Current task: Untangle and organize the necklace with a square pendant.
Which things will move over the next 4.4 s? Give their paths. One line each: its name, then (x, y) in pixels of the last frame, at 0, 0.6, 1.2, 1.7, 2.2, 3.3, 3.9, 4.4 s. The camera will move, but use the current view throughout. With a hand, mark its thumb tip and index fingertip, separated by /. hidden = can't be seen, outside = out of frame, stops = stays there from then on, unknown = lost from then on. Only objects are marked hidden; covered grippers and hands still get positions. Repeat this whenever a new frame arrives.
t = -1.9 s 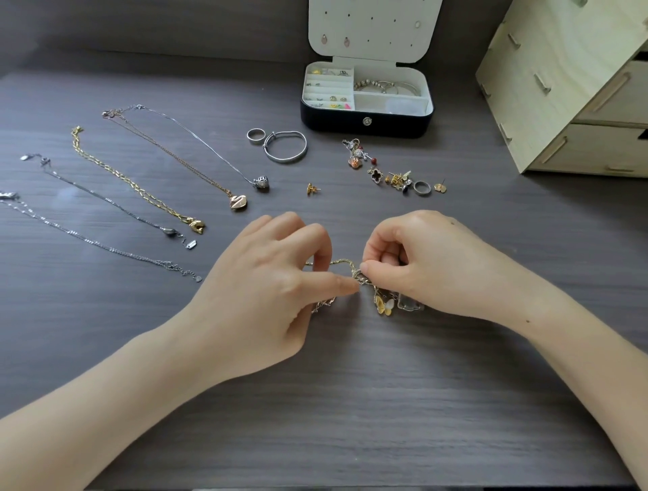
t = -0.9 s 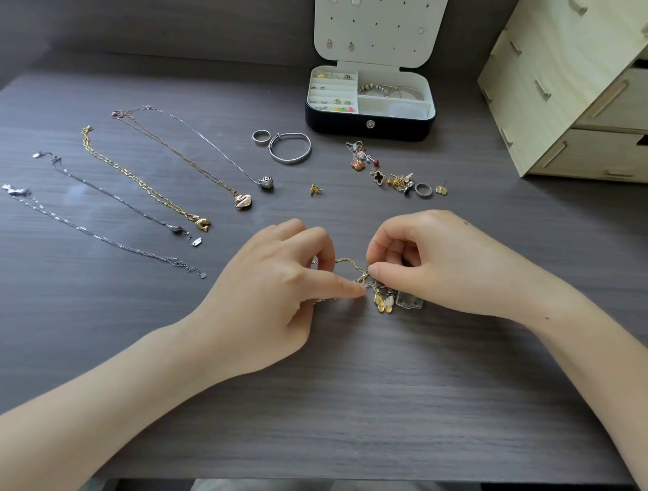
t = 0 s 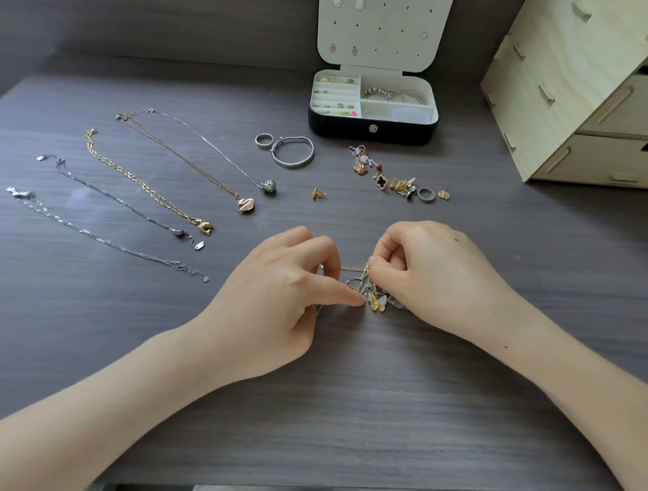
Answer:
tangled necklaces with clear square and gold butterfly pendants: (373, 294) (377, 291) (377, 287) (374, 283) (381, 283) (368, 279) stops
left hand: (305, 286)/(364, 302) (365, 275)/(350, 271) (360, 280)/(357, 280) (348, 283)/(337, 284) (383, 265)/(373, 261) (353, 252)/(348, 256) (346, 249)/(348, 252) (353, 241)/(352, 247)
right hand: (370, 253)/(375, 266) (365, 252)/(370, 265) (370, 253)/(374, 261) (376, 254)/(359, 255) (362, 246)/(361, 243) (374, 255)/(355, 255) (377, 255)/(361, 261) (366, 252)/(363, 263)

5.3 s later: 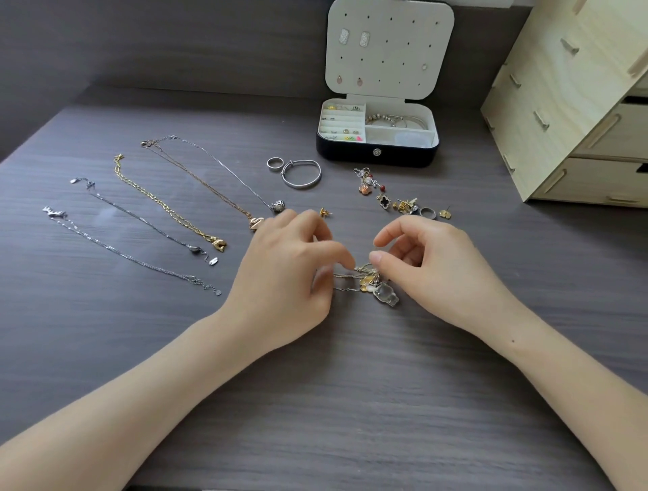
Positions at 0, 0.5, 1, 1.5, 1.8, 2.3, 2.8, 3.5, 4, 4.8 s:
tangled necklaces with clear square and gold butterfly pendants: (371, 282) (377, 308) (384, 325) (375, 337) (381, 345) (389, 347) (385, 344) (393, 333) (403, 345) (393, 354)
left hand: (318, 264)/(349, 264) (318, 299)/(364, 310) (316, 327)/(377, 333) (298, 318)/(331, 346) (284, 330)/(308, 357) (376, 357)/(362, 350) (369, 268)/(361, 288) (379, 243)/(396, 251) (342, 332)/(389, 342) (387, 335)/(399, 339)
right hand: (366, 251)/(373, 249) (370, 317)/(397, 313) (387, 351)/(409, 349) (407, 351)/(421, 350) (423, 352)/(418, 353) (400, 358)/(409, 349) (400, 358)/(412, 358) (409, 357)/(424, 358) (430, 371)/(454, 374) (390, 379)/(398, 374)

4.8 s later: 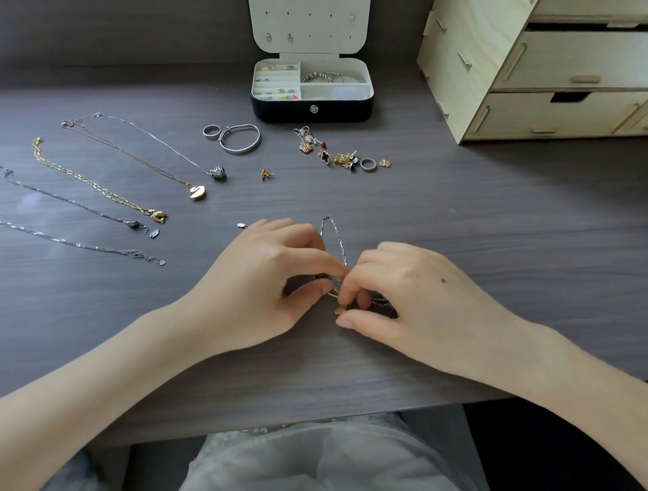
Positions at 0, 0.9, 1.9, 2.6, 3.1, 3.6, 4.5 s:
tangled necklaces with clear square and gold butterfly pendants: (339, 294) (373, 287) (375, 275) stops
left hand: (332, 278)/(346, 281) (355, 277)/(354, 276) (365, 273)/(365, 271) (376, 268)/(375, 266) (362, 265)/(370, 268) (372, 257)/(370, 267) (356, 269)/(366, 271)
right hand: (335, 314)/(346, 311) (374, 257)/(377, 273) (380, 234)/(379, 249) (374, 252)/(368, 243) (379, 256)/(365, 268) (362, 266)/(369, 272) (386, 284)/(378, 289)

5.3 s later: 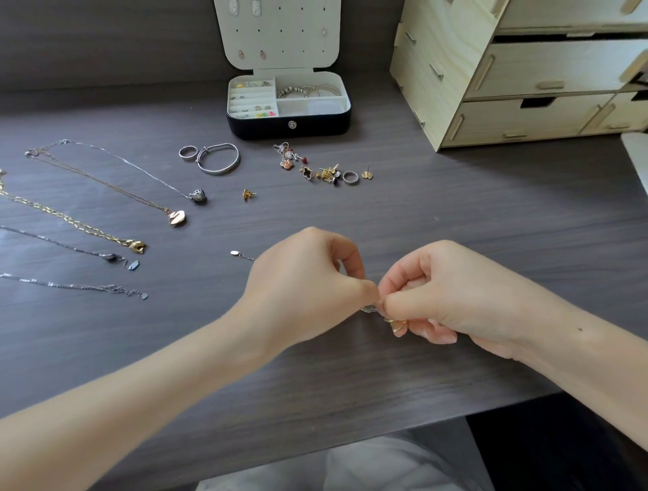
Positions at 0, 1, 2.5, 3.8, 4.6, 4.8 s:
tangled necklaces with clear square and gold butterfly pendants: (375, 310) (376, 300) (370, 307) (338, 326) (344, 309) (345, 299)
left hand: (373, 290)/(357, 291) (361, 288)/(351, 290) (364, 281)/(355, 282) (338, 290)/(332, 302) (333, 281)/(341, 299) (339, 278)/(341, 289)
right hand: (393, 318)/(384, 327) (384, 281)/(383, 284) (371, 329)/(351, 290) (360, 315)/(361, 303) (371, 279)/(377, 274) (372, 258)/(369, 254)

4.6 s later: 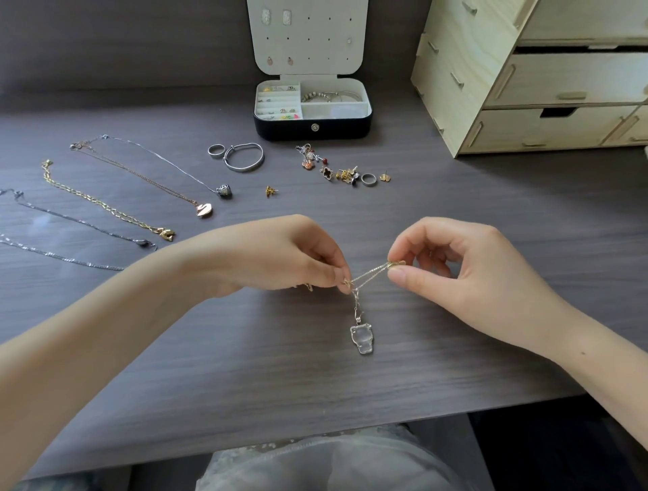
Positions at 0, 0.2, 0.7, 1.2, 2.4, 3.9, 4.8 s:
tangled necklaces with clear square and gold butterfly pendants: (358, 302) (360, 292) (358, 264) (360, 259) (354, 264) stops
left hand: (349, 275)/(356, 292) (355, 273)/(357, 283) (362, 254)/(368, 254) (367, 251)/(372, 253) (346, 253)/(348, 257) (348, 257)/(352, 262) (344, 259)/(339, 267)
right hand: (386, 274)/(392, 269) (388, 253)/(385, 249) (369, 236)/(363, 240) (365, 253)/(361, 254) (382, 244)/(366, 232) (358, 250)/(371, 262) (368, 260)/(372, 246)

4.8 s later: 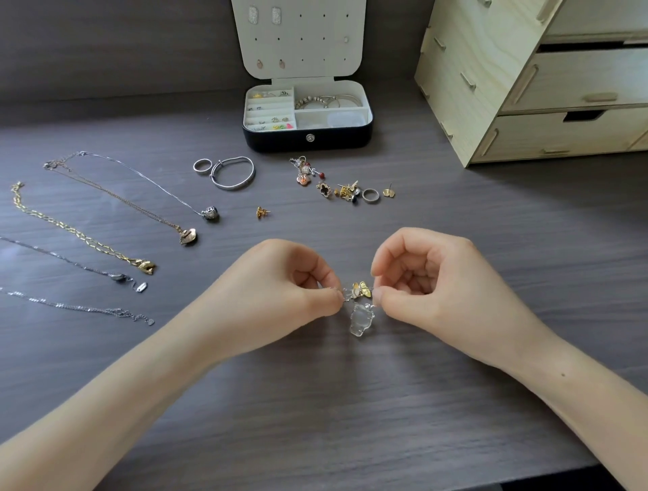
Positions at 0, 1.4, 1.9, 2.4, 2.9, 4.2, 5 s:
tangled necklaces with clear square and gold butterfly pendants: (359, 303) (343, 312) (339, 303) (337, 316) (336, 297) (344, 267) (341, 268)
left hand: (344, 294)/(339, 304) (316, 294)/(319, 303) (338, 285)/(329, 291) (326, 289)/(331, 290) (316, 296)/(324, 288) (279, 192)/(269, 162) (311, 280)/(336, 281)
right hand: (371, 295)/(376, 283) (360, 270)/(375, 267) (358, 246)/(363, 242) (322, 297)/(329, 290) (342, 287)/(345, 286) (368, 278)/(374, 281) (348, 282)/(364, 275)

